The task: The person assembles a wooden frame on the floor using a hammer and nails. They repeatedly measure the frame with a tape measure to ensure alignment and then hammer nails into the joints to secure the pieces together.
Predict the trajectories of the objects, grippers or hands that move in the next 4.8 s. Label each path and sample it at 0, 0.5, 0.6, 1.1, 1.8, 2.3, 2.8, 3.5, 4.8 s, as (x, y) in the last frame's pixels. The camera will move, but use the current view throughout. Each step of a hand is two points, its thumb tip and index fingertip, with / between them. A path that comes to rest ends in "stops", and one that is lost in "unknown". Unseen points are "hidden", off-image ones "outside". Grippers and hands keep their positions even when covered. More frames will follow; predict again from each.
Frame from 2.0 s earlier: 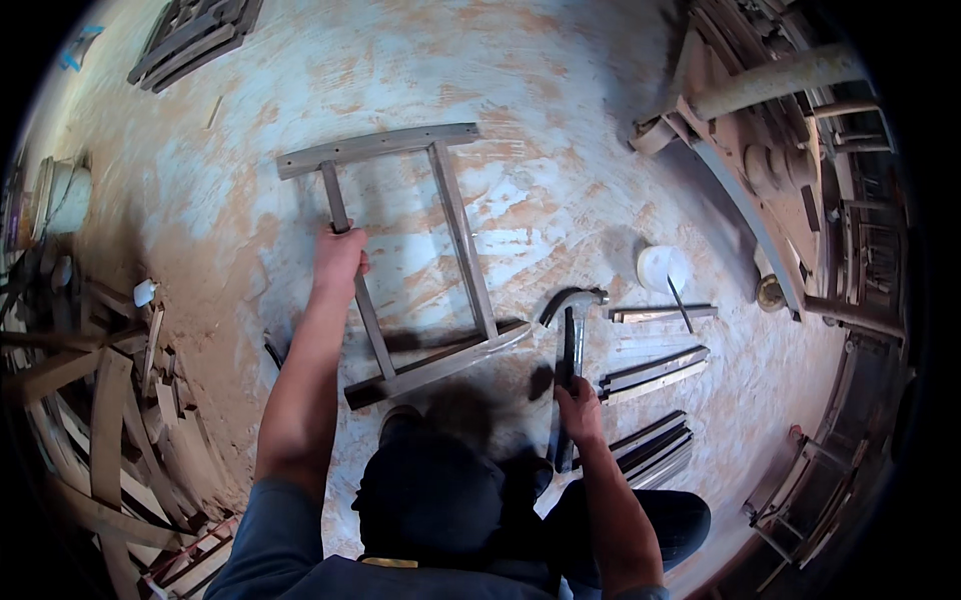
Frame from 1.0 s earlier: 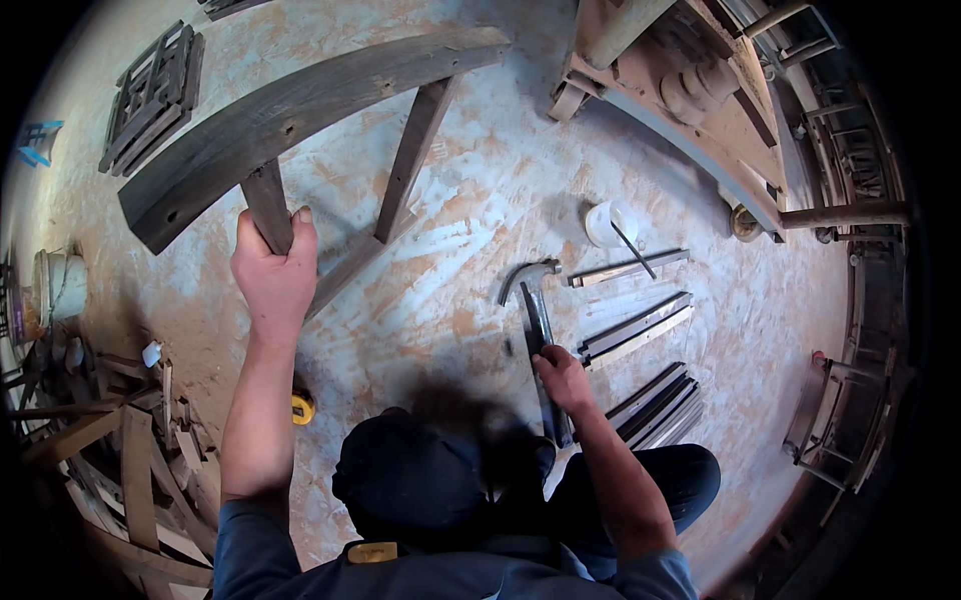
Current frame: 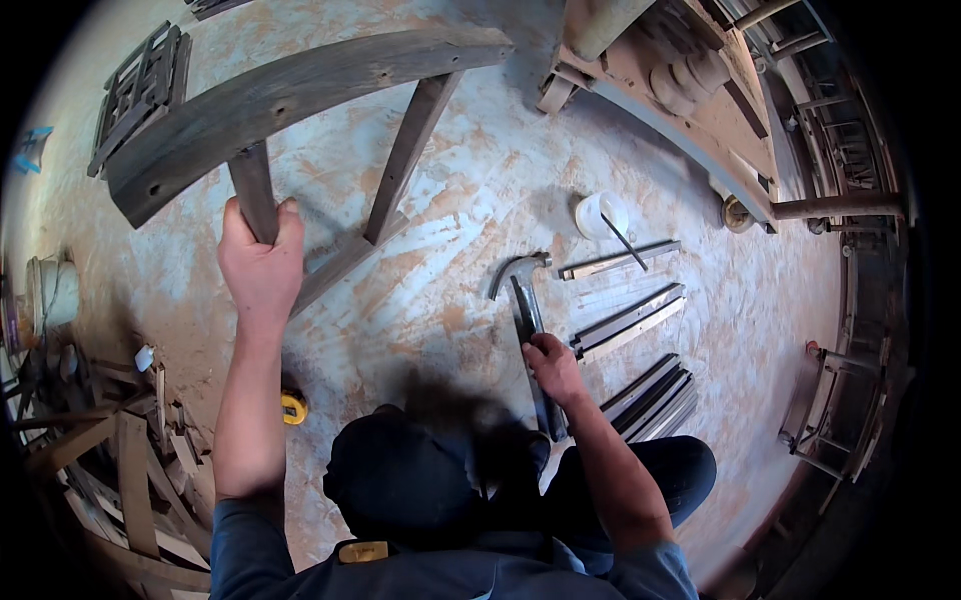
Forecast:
wooden frame with two crossbars: (327, 172) (317, 176) (308, 175) (346, 253) stops
yellow tape measure: (293, 408) (293, 408) (293, 408) (293, 408) (302, 416) (309, 421) (373, 397) (319, 450) (320, 431)
left hand: (286, 203)/(271, 212) (273, 205)/(259, 209) (268, 204)/(255, 211) (300, 238)/(293, 239) (305, 379)/(280, 363) (318, 422)/(326, 401) (406, 414)/(397, 378) (329, 434)/(333, 439) (320, 404)/(324, 408)
right hand: (528, 346)/(533, 341) (531, 345)/(536, 341) (537, 347)/(541, 344) (552, 358)/(556, 356) (537, 362)/(541, 360) (465, 372)/(466, 366) (399, 405)/(410, 409) (459, 239)/(465, 244) (504, 304)/(503, 304)

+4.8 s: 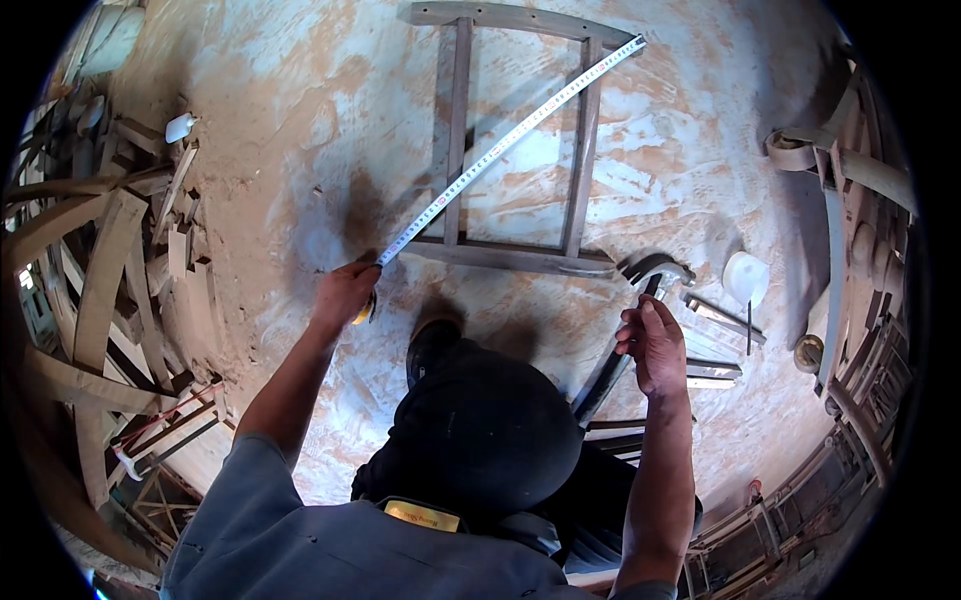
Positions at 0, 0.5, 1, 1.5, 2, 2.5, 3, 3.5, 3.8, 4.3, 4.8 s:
wooden frame with two crossbars: (518, 138) (518, 138) (518, 138) (518, 138) (518, 138) (518, 138) (521, 130) (567, 161) (616, 197) outside hidden
yellow tape measure: (363, 304) (365, 307) (366, 308) (367, 307) (336, 280) stops
left hand: (376, 270)/(374, 273) (381, 273)/(380, 275) (383, 273)/(382, 278) (381, 271)/(382, 276) (344, 261)/(338, 260) (430, 180)/(408, 181) (443, 160)/(426, 153) (489, 158)/(479, 152) (497, 197)/(485, 195) (334, 526)/(295, 506) unknown
right hand: (649, 304)/(639, 296) (641, 303)/(632, 295) (639, 306)/(628, 299) (634, 308)/(625, 303) (634, 329)/(626, 326) (643, 351)/(637, 340) (686, 461)/(692, 430) (621, 530)/(647, 487) (561, 534)/(579, 492) (540, 590)/(553, 571) outside

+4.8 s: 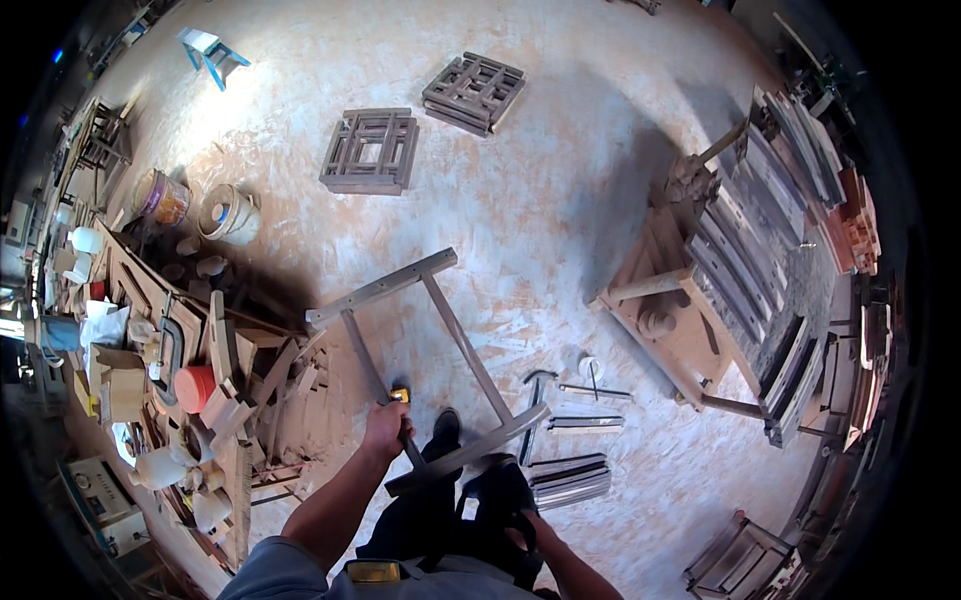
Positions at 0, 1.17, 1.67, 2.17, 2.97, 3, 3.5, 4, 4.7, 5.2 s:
wooden frame with two crossbars: (423, 372) (360, 162) (356, 147) (368, 155) (368, 162) (368, 162) (367, 163) (367, 164) (368, 164) (366, 154)
left hand: (406, 405)/(400, 404) (355, 177)/(354, 180) (358, 159)/(357, 161) (371, 167)/(373, 168) (369, 175)/(369, 188) (369, 175)/(370, 187) (367, 177)/(368, 186) (367, 176)/(370, 186) (369, 174)/(370, 184) (370, 170)/(348, 164)
right hand: (508, 531)/(512, 517) (462, 256)/(477, 241) (434, 191)/(443, 184) (447, 172)/(453, 168) stops

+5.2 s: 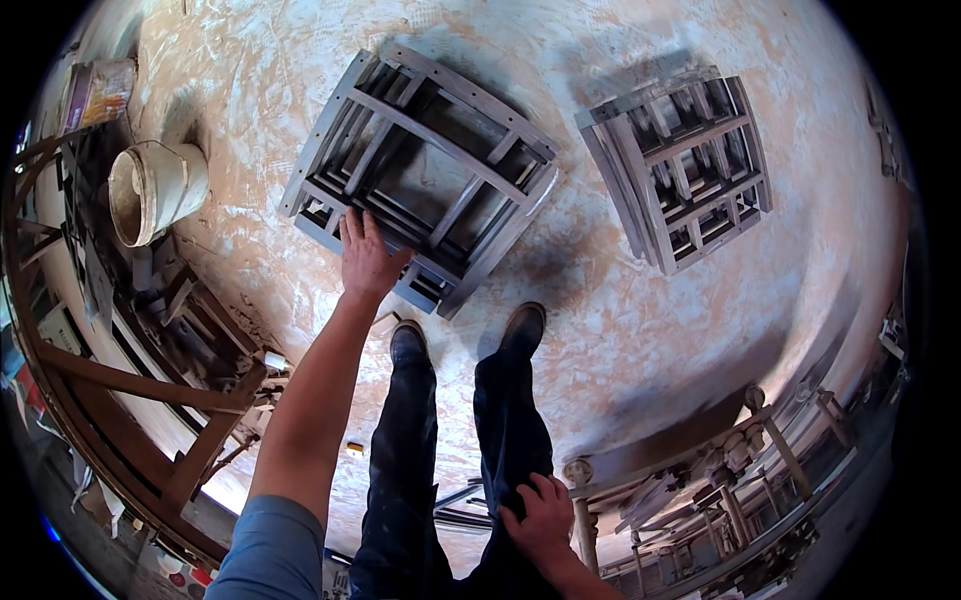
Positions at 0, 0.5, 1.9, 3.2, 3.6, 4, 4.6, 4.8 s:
wooden frame with two crossbars: (413, 183) outside stops
left hand: (405, 251)/(363, 209) (391, 480)/(370, 444) outside/(570, 591) outside outside outside outside outside
right hand: (503, 511)/(518, 490) (485, 498)/(502, 479) (434, 575)/(429, 566) outside outside outside outside outside

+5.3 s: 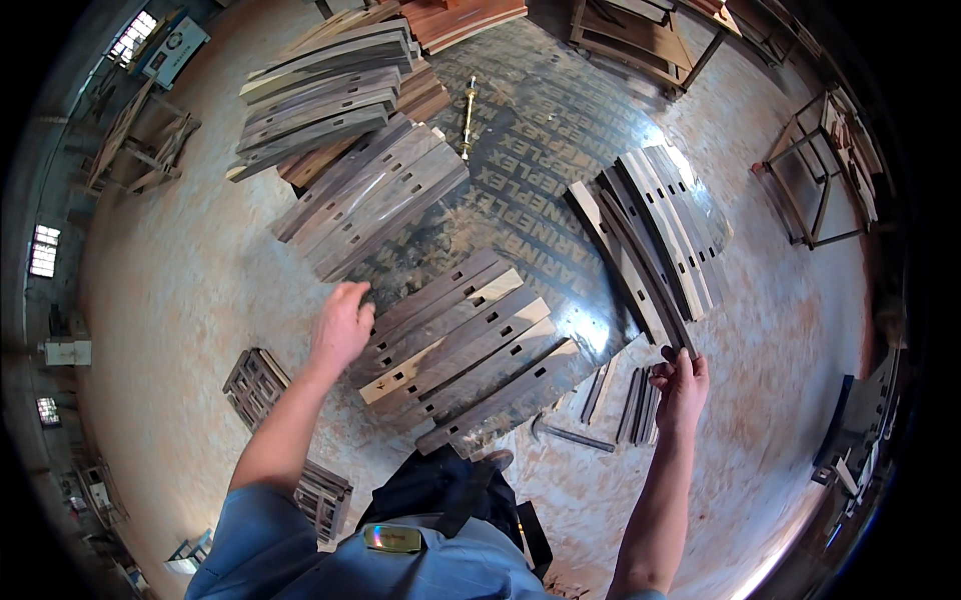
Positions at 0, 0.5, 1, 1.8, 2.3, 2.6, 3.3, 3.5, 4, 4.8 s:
dark mortised rail with pale corner: (646, 270) (640, 276) (642, 269) (660, 277) (663, 360) (650, 388) (641, 389) (649, 385) (681, 385) (666, 557)
grey mortised wooden rail: (407, 219) (407, 219) (407, 219) (407, 219) (407, 219) (407, 219) (407, 219) (407, 201) (461, 237) (662, 510)
left hand: (367, 307)/(364, 287) (341, 261)/(331, 240) (360, 258)/(349, 225) (356, 250)/(345, 225) (352, 247)/(343, 222) (352, 247)/(344, 219) (352, 247)/(344, 223) (349, 244)/(341, 222) (394, 304)/(389, 281) (604, 544)/(607, 526)
right hand: (685, 347)/(681, 345) (660, 358)/(665, 350) (664, 347)/(674, 336) (707, 363)/(691, 349) (654, 431)/(681, 410) (619, 458)/(639, 442) (605, 455)/(642, 432) (608, 444)/(656, 421) (675, 422)/(696, 405) (705, 528)/(695, 520)

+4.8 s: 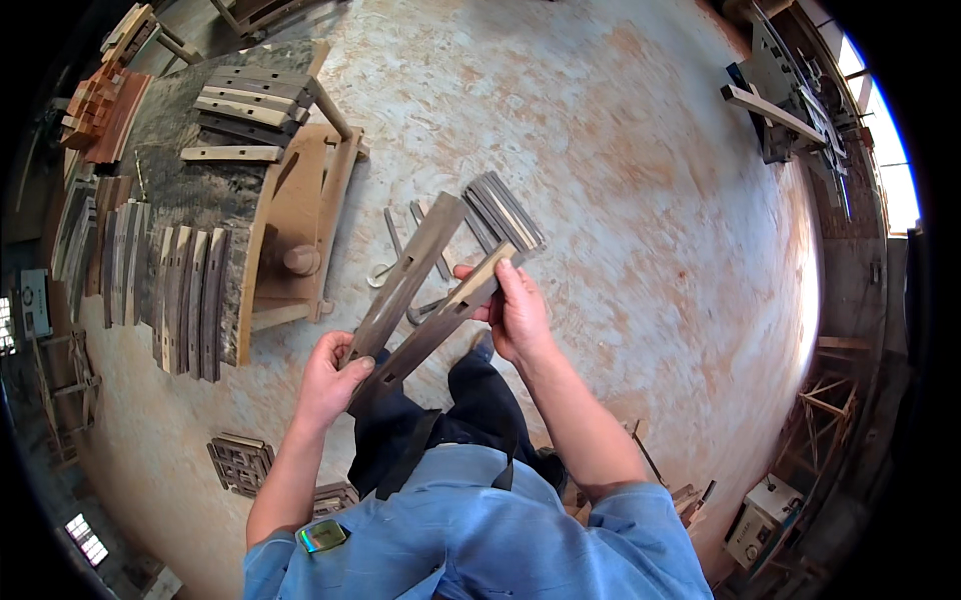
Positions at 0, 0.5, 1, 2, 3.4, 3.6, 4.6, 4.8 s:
dark mortised rail with pale corner: (432, 328) (474, 350) (502, 326) (566, 359) (499, 359) (422, 353) (417, 340) (417, 340)
grey mortised wooden rail: (404, 280) (462, 328) (484, 313) (544, 341) (500, 360) (421, 358) (414, 350) (417, 342)
left hand: (367, 361)/(357, 340) (432, 400)/(412, 374) (500, 393)/(452, 360) (597, 394)/(570, 387) (522, 401)/(514, 400) (447, 378)/(441, 382) (430, 356)/(428, 355) (422, 352)/(428, 348)
right hand: (503, 258)/(482, 261) (512, 283)/(496, 290) (509, 253)/(493, 270) (542, 333)/(531, 355) (522, 301)/(524, 302) (440, 272)/(442, 273) (381, 266)/(381, 264) (381, 264)/(382, 264)

